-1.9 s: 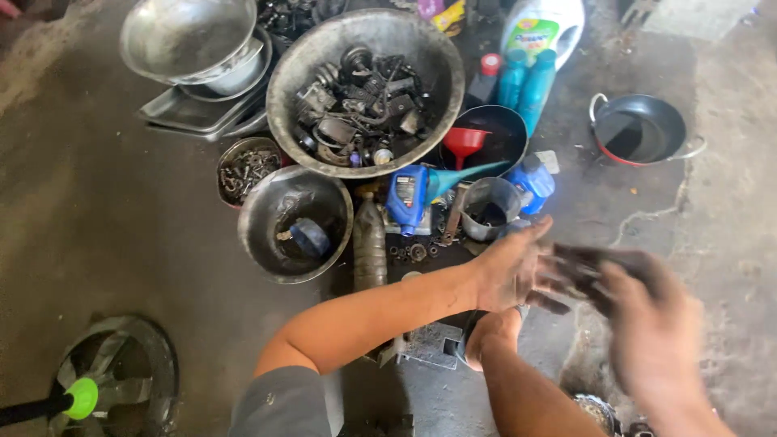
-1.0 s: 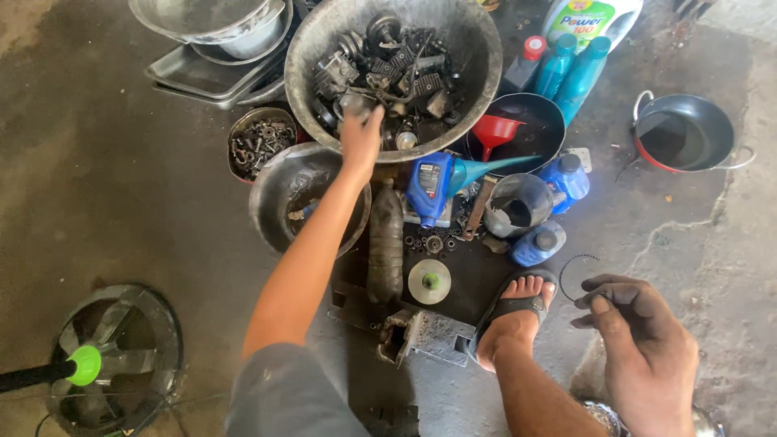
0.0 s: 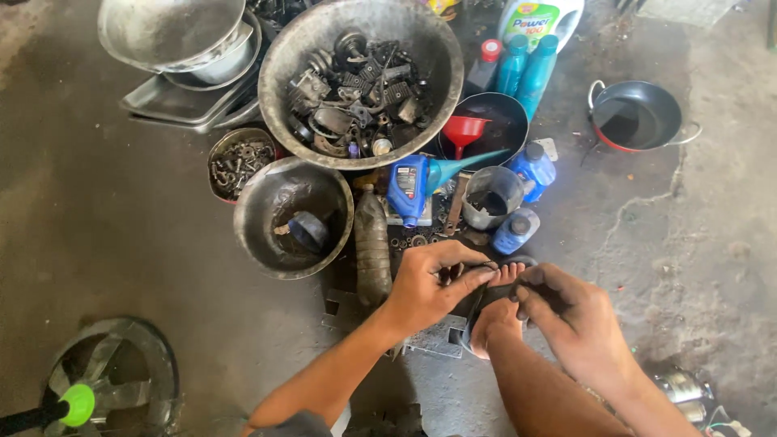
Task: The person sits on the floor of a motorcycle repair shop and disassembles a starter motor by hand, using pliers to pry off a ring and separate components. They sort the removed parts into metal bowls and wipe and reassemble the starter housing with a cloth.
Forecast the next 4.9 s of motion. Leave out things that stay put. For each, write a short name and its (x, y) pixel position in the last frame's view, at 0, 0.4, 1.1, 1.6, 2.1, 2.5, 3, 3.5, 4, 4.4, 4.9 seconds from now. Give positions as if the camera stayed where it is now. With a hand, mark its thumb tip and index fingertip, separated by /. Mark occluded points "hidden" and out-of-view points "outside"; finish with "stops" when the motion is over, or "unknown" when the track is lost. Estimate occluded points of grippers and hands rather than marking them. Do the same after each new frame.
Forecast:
thin black rubber O-ring: (507, 274) (527, 309) (515, 286) (484, 283) (480, 274) (486, 279) (498, 276) (584, 296) outside outside outside
left hand: (489, 275)/(488, 262) (521, 326)/(515, 312) (496, 282)/(497, 269) (474, 273)/(471, 261) (469, 264)/(464, 253) (474, 270)/(464, 261) (467, 263)/(480, 251) (569, 294)/(579, 275) outside outside outside
right hand: (524, 294)/(521, 286) (530, 293)/(522, 280) (531, 305)/(530, 289) (507, 318)/(500, 293) (507, 311)/(500, 288) (513, 313)/(507, 288) (516, 300)/(513, 286) (602, 312)/(579, 297) outside outside outside

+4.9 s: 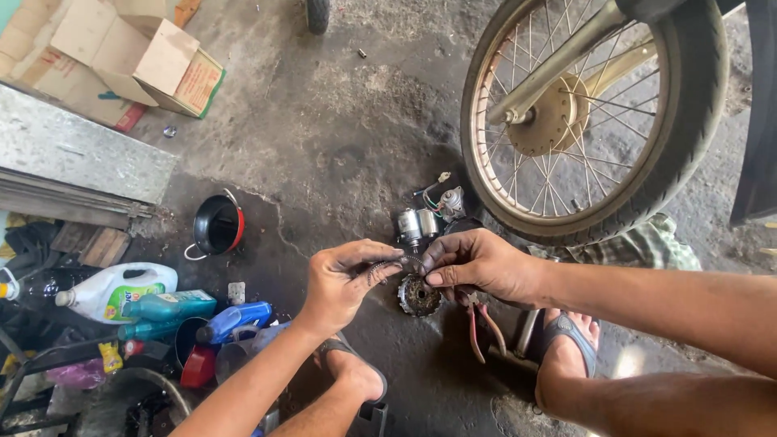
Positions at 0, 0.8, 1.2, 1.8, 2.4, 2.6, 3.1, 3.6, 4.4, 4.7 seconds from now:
thin black rubber O-ring: (412, 263) (398, 269) (397, 272) (411, 271) (413, 269) (419, 264) (421, 271) (407, 280) (401, 264) (401, 259)
left hand: (395, 270)/(397, 256) (393, 273)/(393, 264) (394, 274)/(396, 266) (395, 269)/(399, 261) (397, 266)/(409, 275) (398, 272)/(411, 270) (407, 284)/(413, 272) (417, 292)/(426, 294) (395, 263)/(402, 262) (394, 259)/(401, 259)
right hand: (434, 279)/(424, 273) (428, 286)/(421, 278) (428, 288)/(422, 281) (428, 288)/(422, 281) (430, 272)/(421, 267) (435, 257)/(423, 255) (431, 267)/(417, 262) (411, 271)/(406, 268) (437, 244)/(445, 246) (440, 243)/(448, 243)

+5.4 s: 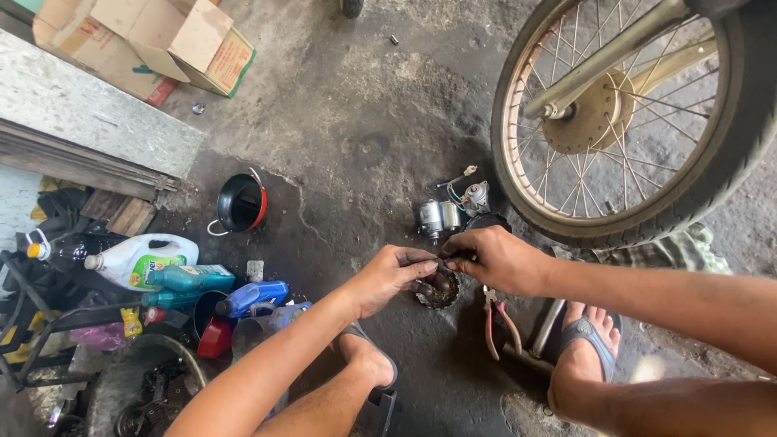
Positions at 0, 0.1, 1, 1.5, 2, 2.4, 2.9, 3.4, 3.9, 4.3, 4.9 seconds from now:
thin black rubber O-ring: (439, 260) (442, 259) (445, 277) (444, 271) (434, 244) (433, 236) (441, 256) (445, 262) (447, 266) (444, 261) (438, 257)
left hand: (434, 264)/(444, 267) (434, 264)/(440, 273) (446, 281)/(439, 280) (442, 276)/(442, 276) (428, 251)/(430, 253) (419, 240)/(423, 247) (430, 259)/(428, 258) (434, 266)/(429, 259) (440, 272)/(435, 268) (433, 264)/(427, 258) (422, 263)/(423, 264)
right hand: (454, 268)/(445, 251) (452, 266)/(456, 261) (464, 291)/(457, 281) (464, 284)/(458, 273) (447, 257)/(445, 246) (450, 241)/(450, 242) (459, 261)/(452, 252) (463, 267)/(457, 259) (461, 269)/(460, 262) (462, 262)/(456, 255) (457, 255)/(456, 252)

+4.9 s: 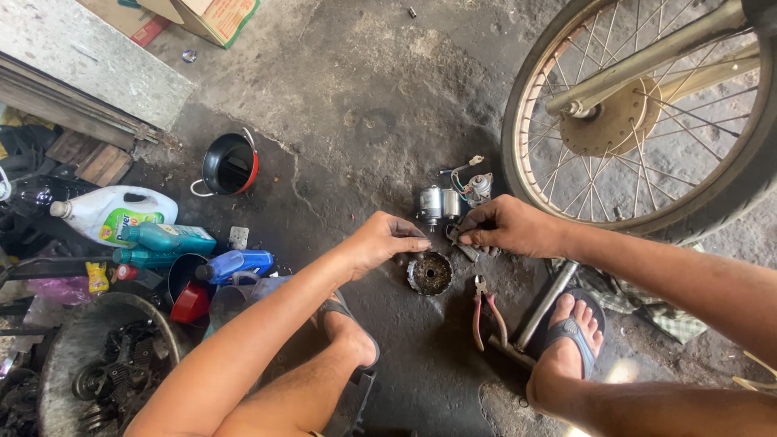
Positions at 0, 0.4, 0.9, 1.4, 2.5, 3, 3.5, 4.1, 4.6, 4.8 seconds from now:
thin black rubber O-ring: (443, 240) (443, 228) (449, 218) (457, 214) hidden hidden hidden hidden hidden hidden
silver cylindrical starter motor housing: (450, 202) (450, 202) hidden hidden (442, 218) (445, 227) (423, 231) (379, 242) (391, 256) (402, 265)
red-handled pliers: (484, 310) (484, 310) (484, 310) (484, 310) (484, 310) (484, 310) (484, 310) (477, 313) (457, 283) (450, 277)
starter motor armature: hidden hidden hidden hidden hidden hidden hidden (380, 241) (399, 258) (413, 264)
left hand: (425, 244)/(425, 245) (431, 234)/(428, 230) (441, 228)/(435, 218) (444, 220)/(441, 208) (458, 230)/(446, 210) (461, 234)/(435, 203) (429, 222)/(424, 202) (388, 260)/(390, 216) (397, 276)/(391, 231) (410, 281)/(397, 245)
right hand: (463, 241)/(461, 238) (462, 244)/(457, 231) (475, 232)/(471, 222) (484, 233)/(478, 219) (507, 227)/(506, 220) (513, 269)/(523, 264) (495, 309)/(508, 302) (475, 322)/(492, 319) (479, 316)/(487, 315) (467, 311)/(481, 305)

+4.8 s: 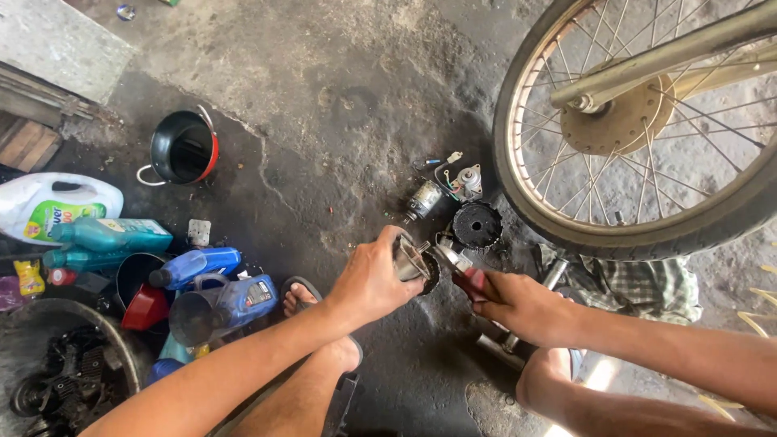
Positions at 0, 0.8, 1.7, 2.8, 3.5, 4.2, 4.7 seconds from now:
silver cylindrical starter motor housing: (409, 259) (412, 261) (412, 269) (409, 295) (346, 254) (346, 245) (365, 241)
red-handled pliers: (471, 279) (471, 278) (476, 295) (479, 290) (512, 270) (505, 323) (473, 293)
starter motor armature: (422, 259) (421, 261) (423, 280) (424, 296) (434, 265) (462, 311) (453, 280)
left hand: (420, 279)/(403, 236) (414, 282)/(406, 239) (394, 264)/(416, 245) (401, 318)/(401, 293) (347, 284)/(356, 268) (375, 260)/(368, 237) (380, 249)/(377, 225)
right hand: (477, 306)/(490, 299) (479, 306)/(482, 283) (487, 328)/(501, 320) (480, 303)/(497, 272) (517, 284)/(537, 258) (527, 338)/(509, 337) (481, 310)/(496, 313)

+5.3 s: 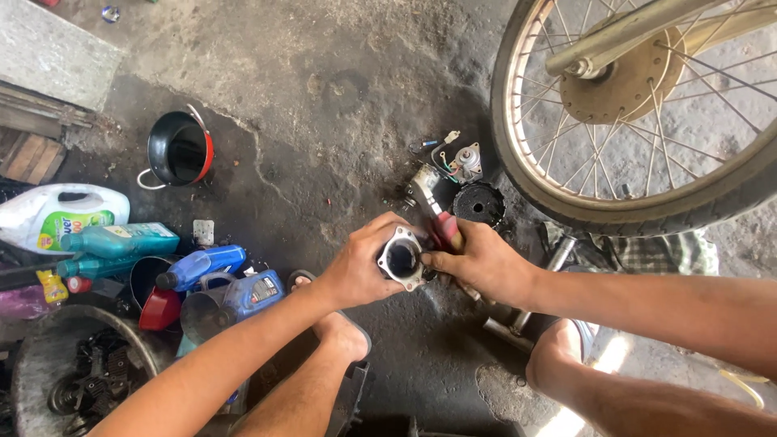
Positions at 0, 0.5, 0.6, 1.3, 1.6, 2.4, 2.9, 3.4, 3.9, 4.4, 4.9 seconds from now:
silver cylindrical starter motor housing: (401, 257) (419, 262) (424, 265) (385, 220) (381, 220) (363, 220) (260, 229) (73, 358) hidden hidden hidden
red-handled pliers: (446, 227) (446, 224) (448, 229) (473, 240) (484, 247) (496, 245) (494, 240) (547, 206) (537, 234) (542, 246) (555, 250)
left hand: (419, 280)/(418, 237) (428, 280)/(430, 231) (430, 284)/(433, 234) (408, 250)/(399, 215) (365, 215)/(394, 199) (374, 241)/(362, 202) (263, 241)/(255, 198) (56, 350)/(46, 340) (267, 213)/(270, 193) (450, 246)/(447, 249) (317, 211)/(318, 205)
right hand: (427, 261)/(444, 257) (426, 263)/(440, 252) (426, 267)/(440, 256) (461, 263)/(474, 268) (478, 271)/(490, 282) (490, 267)/(498, 269) (492, 261)/(514, 268) (544, 226)/(542, 218) (539, 256)/(559, 267) (544, 263)/(565, 275) (563, 271)/(543, 246)

